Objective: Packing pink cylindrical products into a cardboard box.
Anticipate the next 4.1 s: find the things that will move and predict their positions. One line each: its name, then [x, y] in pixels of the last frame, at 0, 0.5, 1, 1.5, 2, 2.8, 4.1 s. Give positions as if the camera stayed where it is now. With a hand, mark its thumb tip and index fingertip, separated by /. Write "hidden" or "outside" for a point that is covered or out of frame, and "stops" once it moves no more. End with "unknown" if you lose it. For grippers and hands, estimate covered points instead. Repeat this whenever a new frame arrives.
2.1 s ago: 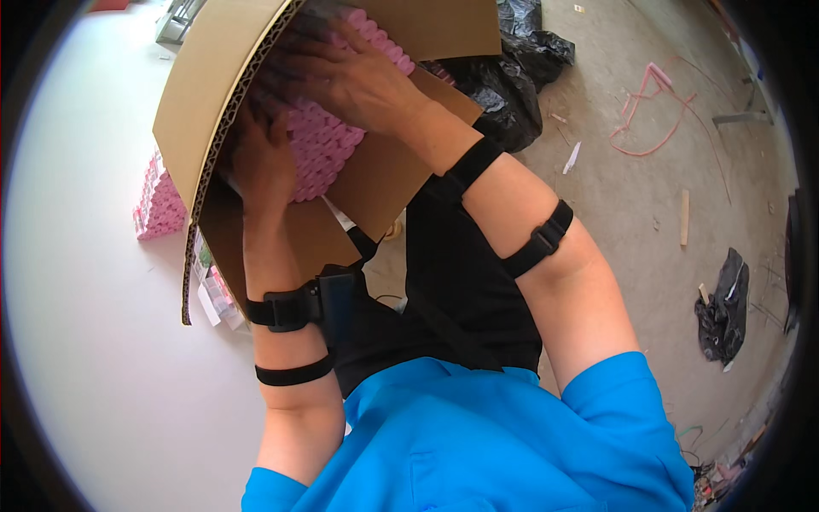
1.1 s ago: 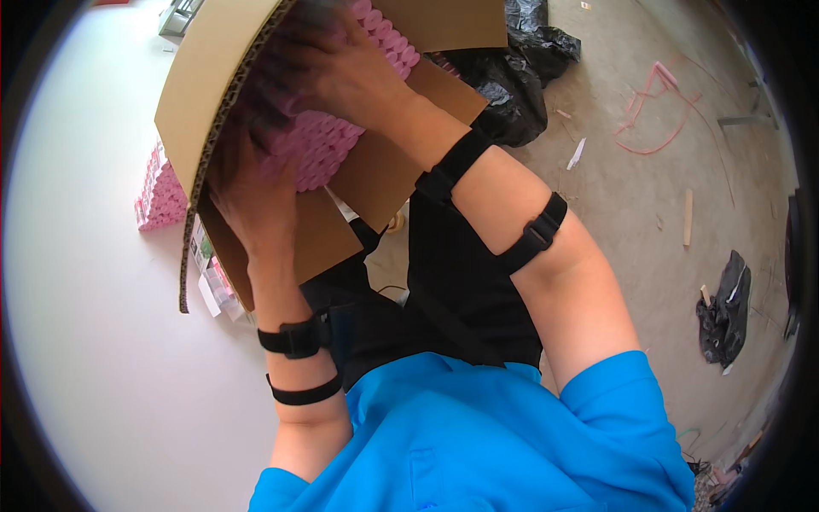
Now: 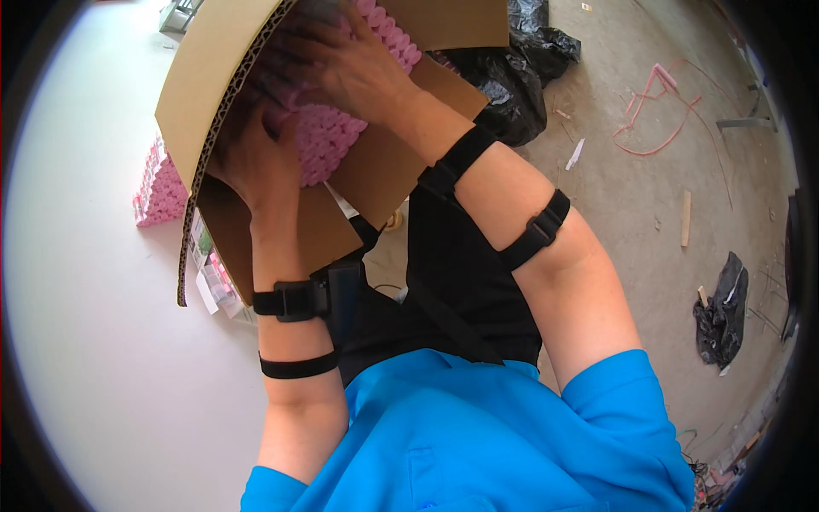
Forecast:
left hand: [295, 122]/[262, 98] [288, 119]/[263, 112] [285, 157]/[253, 126] [277, 148]/[270, 132] [283, 139]/[259, 135] [284, 154]/[234, 136] [273, 174]/[267, 163]
right hand: [300, 94]/[271, 58] [300, 95]/[271, 59] [292, 103]/[269, 92] [290, 101]/[274, 97] [295, 101]/[279, 99] [294, 102]/[271, 83] [295, 108]/[277, 97]

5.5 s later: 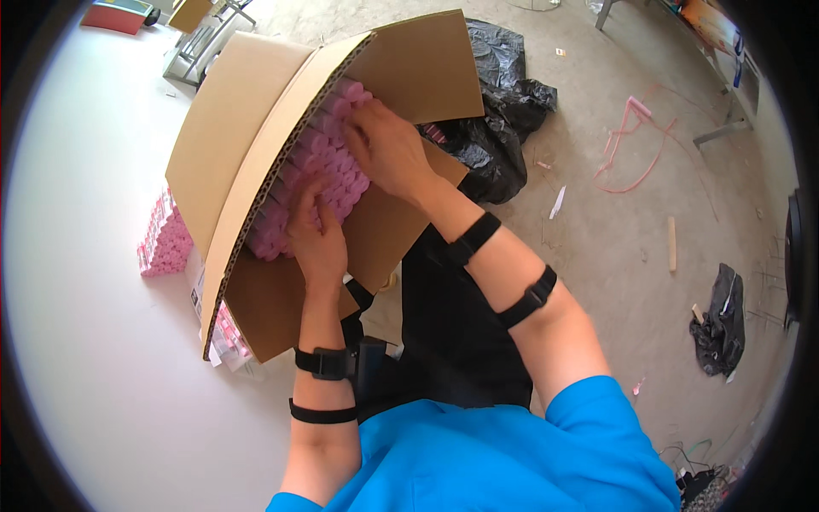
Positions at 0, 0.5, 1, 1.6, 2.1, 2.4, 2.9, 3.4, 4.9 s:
left hand: [320, 204]/[327, 178] [417, 307]/[425, 289] [343, 374]/[344, 361] [370, 372]/[370, 357] [372, 369]/[372, 355] [367, 370]/[369, 355] [382, 366]/[382, 351] [382, 324]/[388, 310] [349, 229]/[321, 194]
right hand: [349, 130]/[352, 125] [400, 239]/[403, 234] [346, 371]/[355, 360] [321, 258]/[293, 234] [319, 254]/[292, 238] [306, 251]/[295, 237] [299, 270]/[284, 257] [368, 262]/[351, 247] [405, 259]/[397, 250]

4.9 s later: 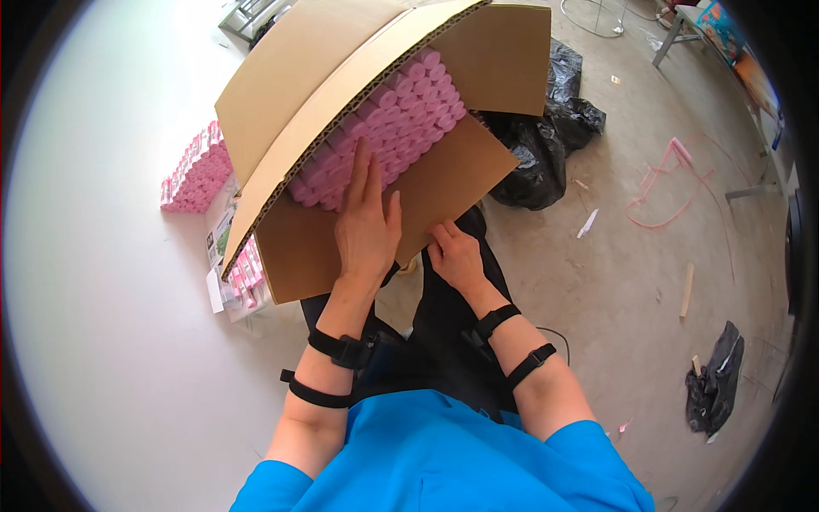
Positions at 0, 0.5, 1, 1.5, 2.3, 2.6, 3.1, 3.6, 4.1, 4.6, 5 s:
pink labeled roll: [268, 164] [268, 164] [268, 164] [268, 164] [274, 156] [268, 204] [265, 211] stops
pink labeled roll: hidden hidden hidden hidden hidden hidden hidden [304, 52] [260, 46] [233, 228] [245, 261]
left hand: [394, 194]/[374, 153] [427, 147]/[421, 106] [485, 219]/[500, 196] [294, 332]/[294, 327] [258, 285]/[259, 279] [253, 243]/[255, 236] [247, 148]/[250, 140] [264, 206]/[265, 195] [268, 221]/[270, 212] [224, 257]/[229, 248] [233, 229]/[238, 222]
right hand: [437, 240]/[431, 230] [433, 243]/[433, 233] [442, 246]/[436, 228] [310, 329]/[312, 324] [285, 160]/[289, 149] [286, 210]/[289, 195] [272, 66]/[279, 59] [308, 45]/[323, 21] [273, 38]/[281, 31] [245, 238]/[242, 221] [241, 197]/[244, 181]

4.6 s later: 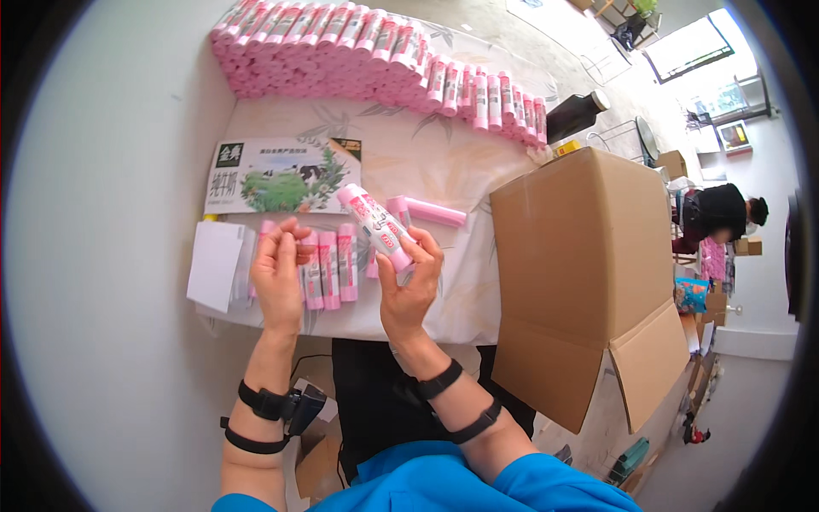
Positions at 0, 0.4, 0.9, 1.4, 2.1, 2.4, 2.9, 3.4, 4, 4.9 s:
pink labeled roll: [375, 227] [322, 269] stops
bunch of pink rolls: [496, 102] [496, 102] [493, 105] [494, 99] [495, 95] [478, 113] [435, 276] [448, 282] [444, 278] [449, 275]
left hand: [288, 234]/[295, 220] [354, 217]/[360, 208] [488, 110]/[470, 102] [494, 112]/[473, 102] [491, 99]/[473, 100] [470, 140]/[459, 134] [412, 297]/[402, 290] [450, 300]/[448, 276] [457, 310]/[461, 294] [432, 294]/[428, 277]
right hand: [379, 255]/[406, 237] [408, 191]/[426, 175] [541, 111]/[553, 133] [515, 95]/[532, 121] [503, 91]/[512, 131] [490, 114]/[492, 137] [466, 287]/[474, 292] [464, 298]/[497, 280] [457, 289]/[498, 277] [458, 291]/[501, 277]

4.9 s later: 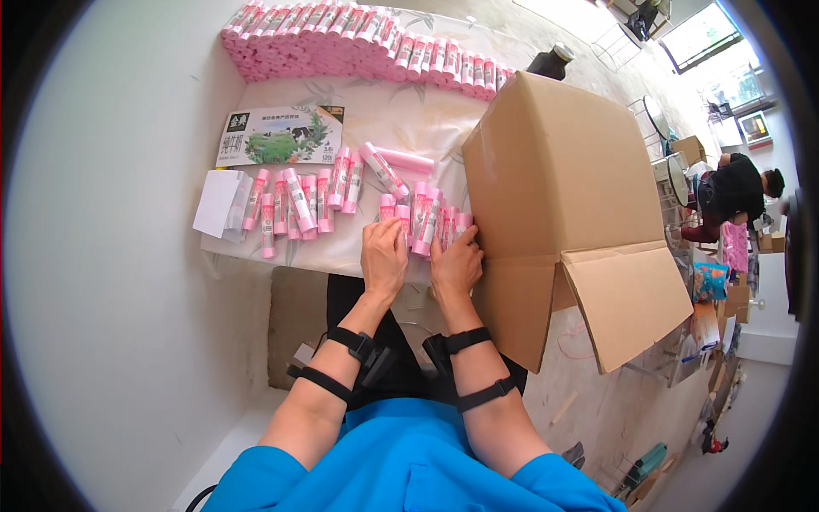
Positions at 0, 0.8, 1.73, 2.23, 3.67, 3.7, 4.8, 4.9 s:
pink labeled roll: [383, 170] [372, 173] [371, 206] hidden hidden hidden hidden hidden
bunch of pink rolls: [422, 220] [421, 226] [404, 224] [373, 276] [570, 241] [569, 237] [568, 227] [569, 229]
left hand: [402, 234]/[399, 218] [361, 182]/[354, 175] [389, 219]/[392, 221] [366, 285]/[372, 271] [589, 232]/[583, 218] [591, 231]/[586, 219] [548, 234]/[546, 202] [526, 221]/[538, 194]
right hand: [435, 239]/[479, 227] [434, 243]/[478, 230] [412, 222]/[420, 222] [384, 286]/[398, 269] [594, 204]/[590, 193] [589, 203]/[586, 191] [598, 211]/[607, 196] [613, 213]/[620, 200]

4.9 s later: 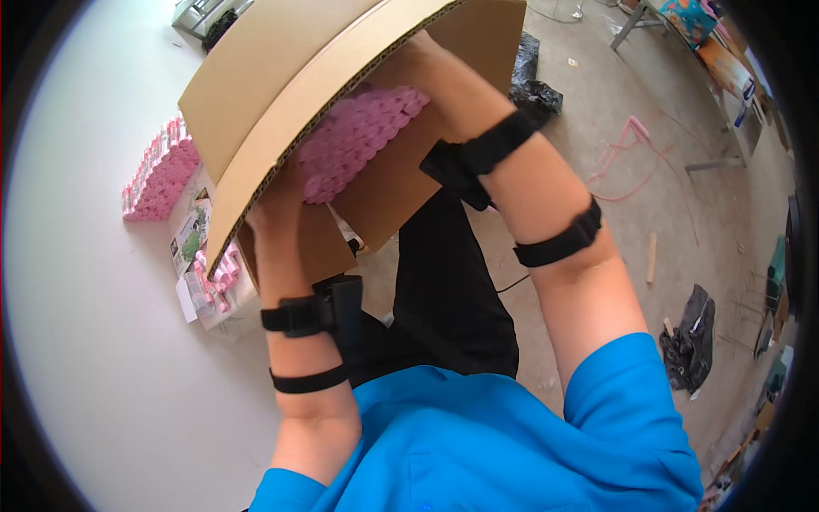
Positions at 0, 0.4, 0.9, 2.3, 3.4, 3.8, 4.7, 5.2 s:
pink labeled roll: [604, 299] [604, 299] [604, 299] [604, 299] [600, 301] [620, 250] [654, 378] [543, 306]
pink labeled roll: hidden hidden [494, 124] [494, 124] [613, 277] [595, 256] [418, 299] [416, 278]
left hand: [290, 151]/[264, 131] [314, 182]/[279, 152] [280, 156]/[263, 150] [546, 250]/[552, 235] [543, 259]/[546, 259] [544, 244]/[540, 242] [588, 399]/[591, 315] [428, 319]/[428, 303]
right hand: [345, 53]/[359, 30] [383, 60]/[391, 42] [407, 128]/[448, 86] [581, 249]/[579, 255] [590, 302]/[585, 308] [602, 253]/[604, 255] [565, 404]/[609, 341] [543, 297]/[559, 276]

